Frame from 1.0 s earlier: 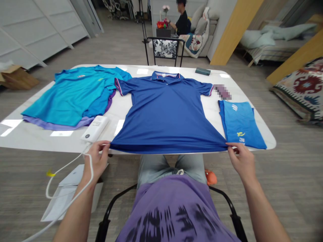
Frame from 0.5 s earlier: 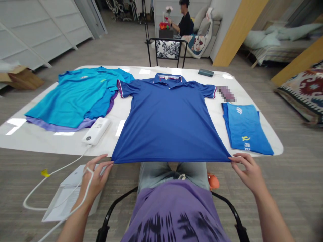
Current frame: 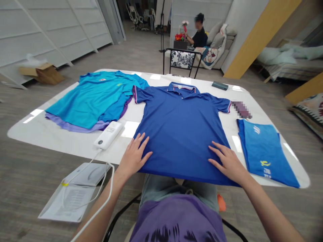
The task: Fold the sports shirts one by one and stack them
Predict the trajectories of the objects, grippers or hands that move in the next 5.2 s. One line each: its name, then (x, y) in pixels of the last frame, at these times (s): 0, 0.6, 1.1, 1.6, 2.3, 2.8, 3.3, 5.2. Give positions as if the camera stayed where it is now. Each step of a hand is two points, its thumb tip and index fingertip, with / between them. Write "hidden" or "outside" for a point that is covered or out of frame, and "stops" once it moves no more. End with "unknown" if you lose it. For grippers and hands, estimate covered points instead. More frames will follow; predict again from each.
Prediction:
navy polo shirt: (181, 133) (162, 135) (155, 133) (174, 126) (199, 121) (199, 121) (199, 130) (186, 128)
left hand: (151, 151)/(150, 137) (128, 171)/(118, 157) (142, 178)/(140, 171) (149, 166)/(147, 169) (187, 160)/(188, 141) (183, 158)/(185, 141) (237, 193)/(241, 178) (192, 167)/(199, 168)
right hand: (211, 159)/(209, 146) (133, 96)/(137, 96) (132, 95)/(137, 93) (171, 70)/(173, 73) (181, 99)/(182, 93) (201, 92)/(203, 90) (221, 103)/(227, 101) (205, 75)/(205, 70)

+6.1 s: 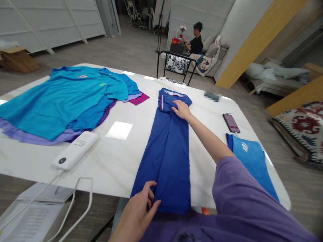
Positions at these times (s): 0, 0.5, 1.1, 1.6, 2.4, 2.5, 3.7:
navy polo shirt: (169, 149) (170, 147) (167, 142) (169, 146) (169, 146) (169, 146) (174, 131)
left hand: (158, 200)/(158, 186) (157, 184)/(160, 168) (164, 185)/(172, 163) (167, 186)/(172, 166) (131, 205)/(149, 197) (132, 207)/(148, 198) (165, 99)/(160, 99)
right hand: (172, 108)/(172, 103) (191, 100)/(190, 99) (190, 96)/(190, 95) (160, 107)/(164, 101) (192, 207)/(178, 194) (194, 208)/(179, 196) (197, 107)/(196, 105)

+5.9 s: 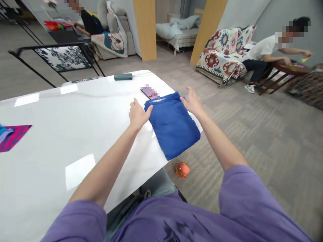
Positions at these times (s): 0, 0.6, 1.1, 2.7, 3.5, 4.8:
navy polo shirt: (173, 125) (167, 118) stops
turquoise T-shirt with green logo: outside outside outside (62, 160) (26, 196) (26, 196)
left hand: (153, 106)/(140, 99) (155, 140)/(147, 123) outside (120, 183)/(121, 161) (46, 230)/(36, 214) (48, 226)/(36, 210)

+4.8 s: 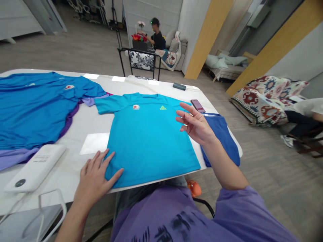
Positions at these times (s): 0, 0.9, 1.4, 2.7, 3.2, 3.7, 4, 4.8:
turquoise T-shirt with green logo: (150, 140) (134, 143) (139, 132) (160, 140) (163, 138) (157, 135) (160, 134) (152, 131)
left hand: (120, 167)/(116, 152) (107, 174)/(105, 177) (124, 166)/(122, 170) (155, 172)/(154, 151) (153, 170)/(152, 148) (178, 166)/(178, 157) (199, 176)/(196, 168) (155, 171)/(159, 167)
right hand: (186, 115)/(180, 105) (95, 107)/(102, 102) (114, 82)/(117, 85) (139, 93)/(140, 93) (158, 100)/(162, 99) (186, 104)/(189, 103) (189, 107)/(192, 107) (154, 85)/(155, 83)

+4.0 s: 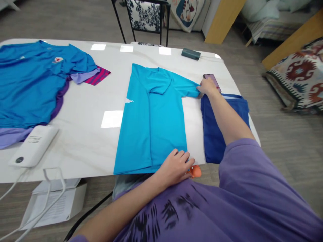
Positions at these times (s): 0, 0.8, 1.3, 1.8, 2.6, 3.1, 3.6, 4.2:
turquoise T-shirt with green logo: (154, 120) (135, 119) (142, 124) (140, 123) (140, 123) (141, 143) (137, 138) (146, 126)
left hand: (192, 172)/(191, 162) (136, 166)/(140, 163) (135, 161)/(137, 147) (137, 163)/(139, 145) (127, 174)/(130, 158) (117, 199)/(127, 191) (96, 109)/(105, 105) (143, 115)/(141, 105)
right hand: (197, 85)/(202, 85) (148, 53)/(150, 48) (139, 87)/(142, 86) (153, 78)/(158, 71) (150, 158)/(144, 138) (166, 186)/(155, 185) (155, 109)/(158, 107) (150, 112)/(154, 101)

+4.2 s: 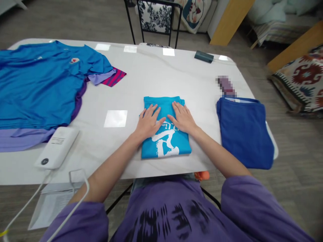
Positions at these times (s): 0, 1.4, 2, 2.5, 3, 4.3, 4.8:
turquoise T-shirt with green logo: (165, 129) (305, 124) (241, 127) stops
blue T-shirt with white logo: (40, 84) (40, 84) (40, 84) (40, 84) (16, 88) (100, 101) (164, 118)
left hand: (163, 118)/(160, 108) outside (195, 132)/(197, 112) (66, 128)/(66, 124) (63, 119)/(64, 120) (145, 137)/(146, 137) (201, 152)/(199, 139)
right hand: (169, 115)/(172, 104) outside (235, 141)/(241, 126) (175, 117)/(174, 112) (106, 69)/(112, 69) (172, 53)/(171, 48) (216, 79)/(219, 75)

